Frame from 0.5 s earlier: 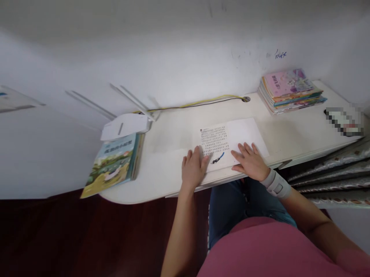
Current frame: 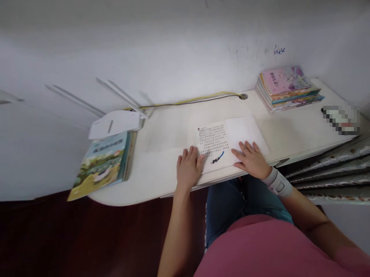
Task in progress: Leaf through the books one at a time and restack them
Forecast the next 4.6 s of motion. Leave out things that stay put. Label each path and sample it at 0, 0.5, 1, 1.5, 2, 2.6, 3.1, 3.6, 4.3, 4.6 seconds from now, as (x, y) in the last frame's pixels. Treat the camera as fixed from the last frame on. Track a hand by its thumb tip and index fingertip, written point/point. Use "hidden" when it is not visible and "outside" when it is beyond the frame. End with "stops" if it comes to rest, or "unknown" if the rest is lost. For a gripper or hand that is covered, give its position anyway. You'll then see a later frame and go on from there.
green picture book: (228, 143) (229, 143) (231, 142) (235, 143) (233, 143) (258, 137) (258, 138) (258, 137) (256, 138) (255, 138)
clear plastic book cover: (228, 143) (228, 143) (230, 144) (233, 144) (235, 143) (237, 142) (236, 145) (236, 144) (233, 144) (228, 144)
left hand: (202, 156)/(197, 148) (202, 156)/(197, 148) (203, 157)/(200, 148) (208, 157)/(206, 150) (197, 147)/(198, 151) (207, 143)/(206, 148) (237, 152)/(237, 144) (246, 153)/(242, 144) (227, 149)/(222, 138) (219, 148)/(212, 139)

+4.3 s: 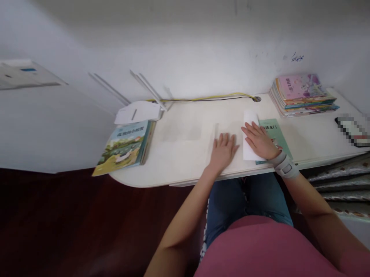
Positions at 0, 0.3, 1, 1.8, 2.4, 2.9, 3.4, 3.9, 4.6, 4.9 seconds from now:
green picture book: (266, 140) (265, 140) (261, 142) (262, 143) (261, 143) (258, 142) (257, 143) stops
left hand: (237, 147)/(233, 137) (229, 145)/(223, 136) (234, 149)/(224, 138) (235, 149)/(225, 136) (236, 150)/(226, 136) (234, 149)/(225, 135) (225, 150)/(217, 136) (227, 151)/(218, 137) (227, 152)/(218, 138) (225, 152)/(215, 138)
right hand: (246, 139)/(240, 129) (242, 141)/(237, 135) (239, 130)/(241, 117) (240, 130)/(242, 126) (239, 130)/(240, 125) (242, 144)/(245, 128) (241, 151)/(242, 133) (244, 151)/(241, 137) (241, 140)/(242, 126) (241, 141)/(243, 127)

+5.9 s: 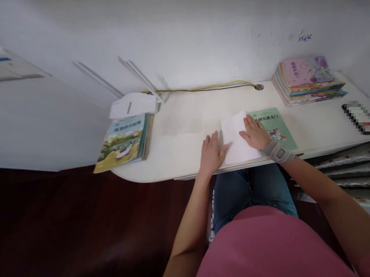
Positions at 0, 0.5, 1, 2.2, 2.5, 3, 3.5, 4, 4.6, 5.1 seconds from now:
clear plastic book cover: (241, 138) (241, 139) (234, 143) (253, 128) stops
left hand: (227, 146)/(217, 132) (222, 144)/(212, 131) (206, 147)/(202, 136) (238, 123)/(227, 118) (233, 108)/(230, 110) (229, 112)/(226, 108) (262, 125)/(250, 115) (251, 127)/(249, 115) (238, 121)/(233, 115) (229, 116)/(224, 108)
right hand: (239, 132)/(243, 119) (236, 137)/(241, 123) (238, 145)/(242, 140) (275, 113)/(274, 114) (273, 112)/(272, 111) (269, 108)/(266, 107) (271, 108)/(268, 104) (241, 123)/(239, 116) (259, 119)/(258, 116) (259, 118)/(259, 116)

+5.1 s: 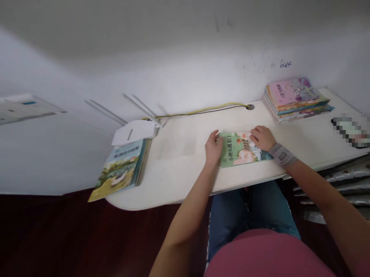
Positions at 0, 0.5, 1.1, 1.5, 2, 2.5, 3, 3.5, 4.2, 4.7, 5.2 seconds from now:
green picture book: (245, 148) (244, 146) (243, 146) (242, 145) (244, 149) (244, 151) (245, 151) (244, 151) (263, 101) (294, 87) (294, 89)
clear plastic book cover: (245, 147) (244, 145) (243, 146) (242, 145) (244, 149) (244, 151) (245, 151) (244, 151) (263, 101) (294, 87) (294, 89)
left hand: (221, 137)/(217, 130) (227, 137)/(225, 134) (224, 135)/(222, 135) (224, 134)/(220, 137) (225, 139)/(222, 145) (232, 140)/(238, 136) (227, 135)/(225, 136) (223, 135)/(222, 139) (241, 112)/(237, 112) (278, 90)/(277, 88) unknown
right hand: (251, 136)/(251, 135) (253, 133)/(252, 130) (258, 129)/(262, 133) (260, 128)/(264, 131) (260, 132)/(265, 140) (256, 138)/(247, 135) (259, 142)/(258, 136) (256, 145)/(259, 133) (266, 134)/(264, 129) stops

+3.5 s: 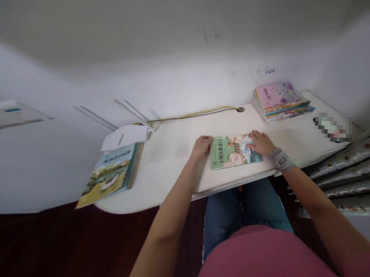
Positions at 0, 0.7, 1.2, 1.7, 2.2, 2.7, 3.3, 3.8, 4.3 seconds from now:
green picture book: (235, 151) (248, 103) (277, 91) stops
clear plastic book cover: (235, 151) (248, 103) (277, 91) stops
clear plastic book cover: (169, 142) (169, 142) (169, 142) (169, 142) (169, 142) (170, 146) (169, 147) (200, 131) (228, 148)
left hand: (215, 137)/(214, 141) (230, 114)/(226, 115) (264, 94)/(263, 92) unknown
right hand: (247, 145)/(249, 134) (255, 134)/(253, 130) (255, 134)/(252, 130) (255, 134)/(252, 130) (256, 134)/(254, 130) (258, 135)/(255, 130) (257, 134)/(255, 130) (219, 157)/(228, 133) (248, 154)/(241, 149)

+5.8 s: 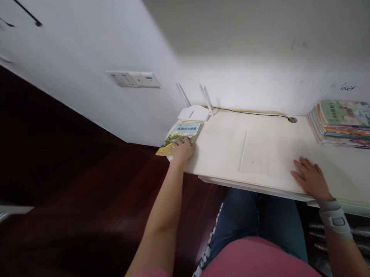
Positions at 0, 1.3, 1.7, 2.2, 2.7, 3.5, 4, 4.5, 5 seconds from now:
blue picture book with pond cover: (180, 138) (250, 151) (250, 151) (251, 150) (263, 151) (264, 153) (263, 153) (264, 154) (264, 156)
left hand: (195, 144)/(186, 139) (235, 151)/(235, 146) (234, 152)/(235, 150) (235, 151)/(236, 148) (283, 160)/(282, 144) (288, 175)/(287, 164) (286, 173)/(286, 163) (287, 175)/(287, 166) (290, 177)/(290, 167)
right hand: (294, 173)/(295, 162) (295, 171)/(295, 162) (265, 174)/(268, 161) (263, 174)/(264, 163) (273, 173)/(273, 166) (291, 180)/(296, 167) (294, 181)/(301, 164) unknown

